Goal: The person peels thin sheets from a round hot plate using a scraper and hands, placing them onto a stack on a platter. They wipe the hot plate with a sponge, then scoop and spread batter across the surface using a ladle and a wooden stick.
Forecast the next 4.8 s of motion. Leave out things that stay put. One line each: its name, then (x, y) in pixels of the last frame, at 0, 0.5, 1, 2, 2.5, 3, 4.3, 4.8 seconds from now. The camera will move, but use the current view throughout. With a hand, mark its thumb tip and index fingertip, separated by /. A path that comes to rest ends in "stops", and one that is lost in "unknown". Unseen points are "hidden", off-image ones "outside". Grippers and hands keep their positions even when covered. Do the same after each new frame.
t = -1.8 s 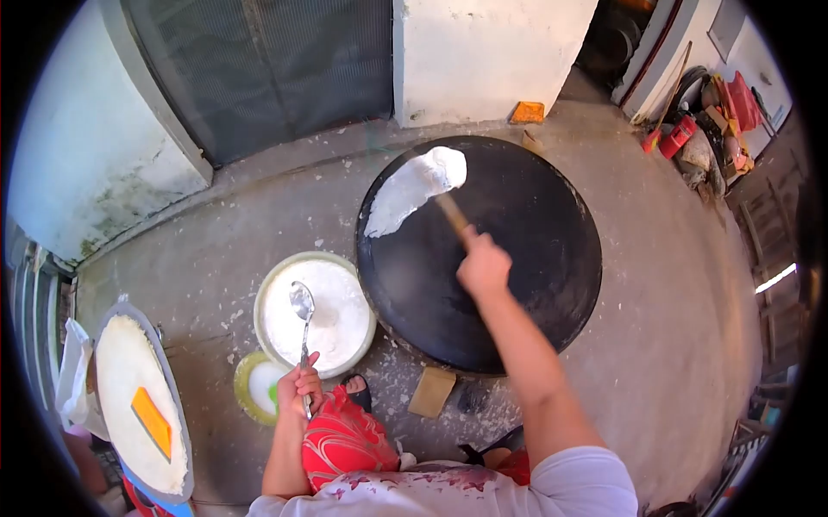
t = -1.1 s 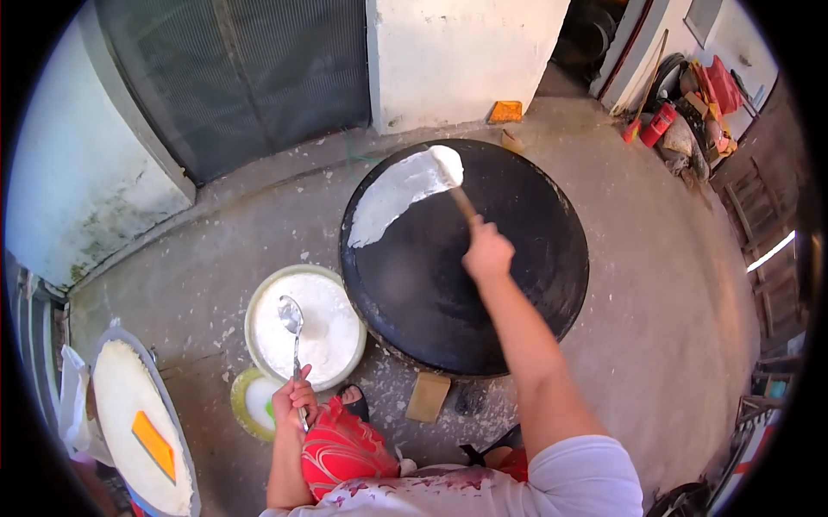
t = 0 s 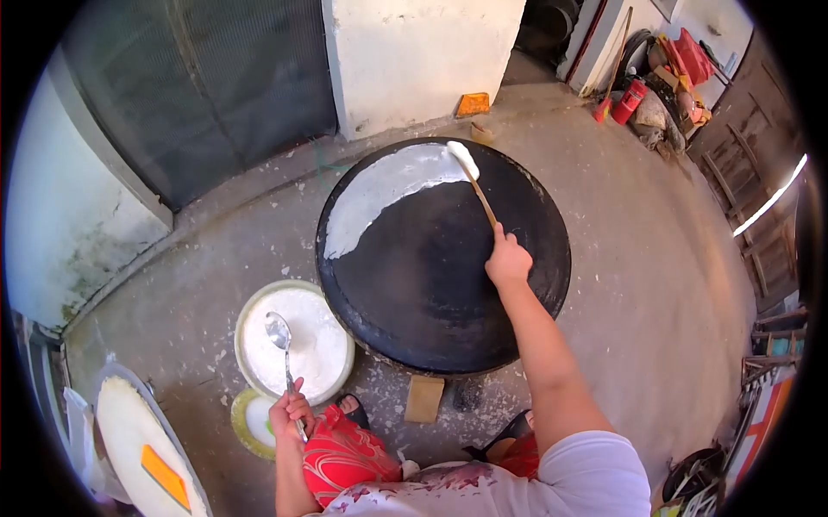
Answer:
wooden spreading stick: (489, 213) (468, 246) (485, 218) (538, 236) (521, 245) (486, 251) (453, 292) (446, 317)
metal ladle: (287, 371) (284, 370) (281, 372) (289, 379) (290, 381) (289, 386) (285, 391) (279, 395)
left hand: (285, 389)/(296, 380) (286, 389)/(296, 379) (280, 390)/(292, 381) (292, 400)/(303, 384) (287, 399)/(302, 386) (288, 402)/(303, 392) (282, 406)/(298, 395) (278, 410)/(295, 400)
right hand: (493, 255)/(500, 227) (472, 289)/(486, 256) (485, 250)/(496, 226) (548, 250)/(541, 240) (540, 266)/(534, 257) (500, 268)/(496, 258) (469, 316)/(463, 304) (466, 339)/(461, 326)

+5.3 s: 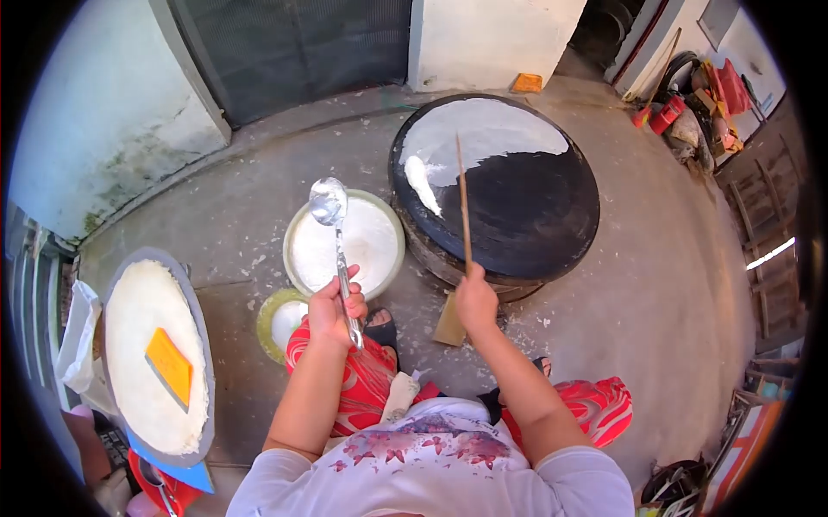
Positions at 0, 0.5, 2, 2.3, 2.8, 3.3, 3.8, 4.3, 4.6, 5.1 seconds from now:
wooden spreading stick: (466, 233) (428, 244) (477, 282) (490, 278) (510, 279) (508, 292) (574, 279) (595, 249) (586, 257) (599, 209)
metal ladle: (342, 261) (333, 262) (329, 272) (349, 280) (364, 280) (377, 275) (386, 271) (395, 266) (396, 263) (401, 258)
left hand: (334, 275)/(353, 267) (327, 278)/(348, 269) (324, 286)/(344, 279) (341, 294)/(361, 288) (359, 292)/(377, 285) (370, 288)/(389, 282) (379, 284)/(398, 278) (387, 280)/(404, 273) (389, 277)/(405, 269) (395, 272)/(409, 264)
right hand: (463, 280)/(473, 262) (415, 285)/(436, 252) (464, 324)/(484, 289) (480, 317)/(497, 285) (510, 324)/(522, 291) (518, 322)/(518, 301) (577, 305)/(579, 285) (604, 277)/(604, 257) (600, 277)/(597, 262) (613, 231)/(606, 215)

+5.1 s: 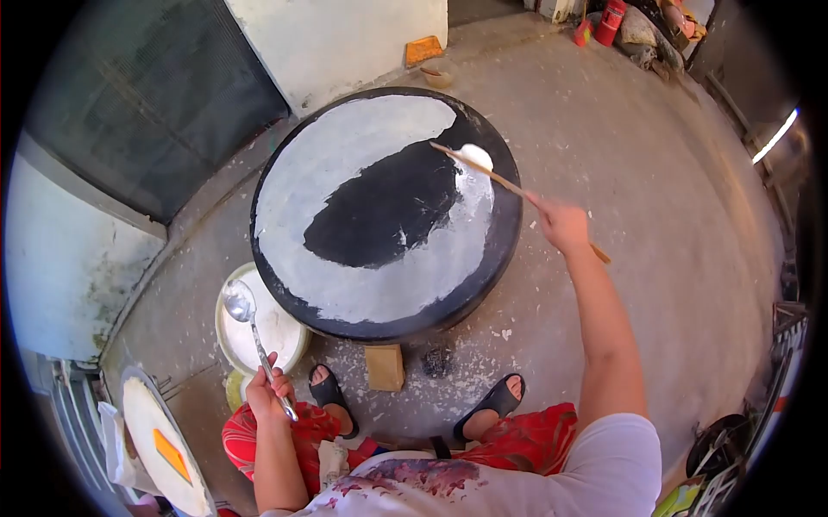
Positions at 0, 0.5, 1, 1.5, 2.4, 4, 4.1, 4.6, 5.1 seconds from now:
wooden spreading stick: (517, 191) (501, 155) (506, 182) (470, 202) (398, 232) (404, 270) (386, 282) (446, 254) (484, 229)
metal ladle: (261, 352) (264, 345) (260, 350) (253, 361) (252, 367) (251, 371) (251, 370) (256, 367) (259, 366)
left hand: (259, 366)/(271, 355) (261, 362)/(273, 350) (258, 367)/(270, 355) (252, 375)/(265, 366) (250, 380)/(262, 371) (251, 382)/(263, 374) (251, 382)/(264, 374) (254, 380)/(267, 373) (257, 379)/(270, 372)
right hand: (547, 215)/(530, 195) (529, 179)/(512, 155) (515, 207)/(510, 195) (490, 222)/(484, 213) (417, 253)/(416, 243) (418, 305)/(416, 278) (417, 312)/(412, 287) (458, 300)/(457, 274) (499, 255)/(496, 240)

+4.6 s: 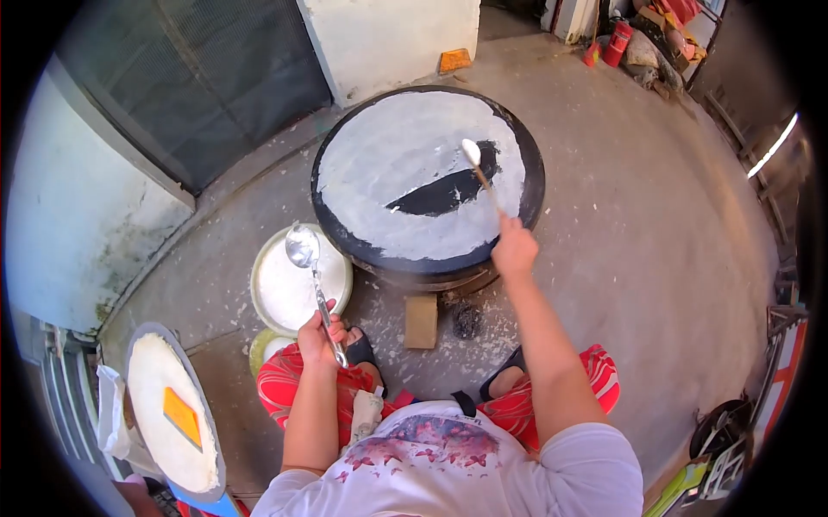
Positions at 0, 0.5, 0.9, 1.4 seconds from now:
wooden spreading stick: (495, 203) (518, 194) (505, 209) (506, 217)
right hand: (504, 239)/(503, 219) (530, 215)/(526, 204) (522, 223)/(516, 214) (507, 238)/(503, 228)

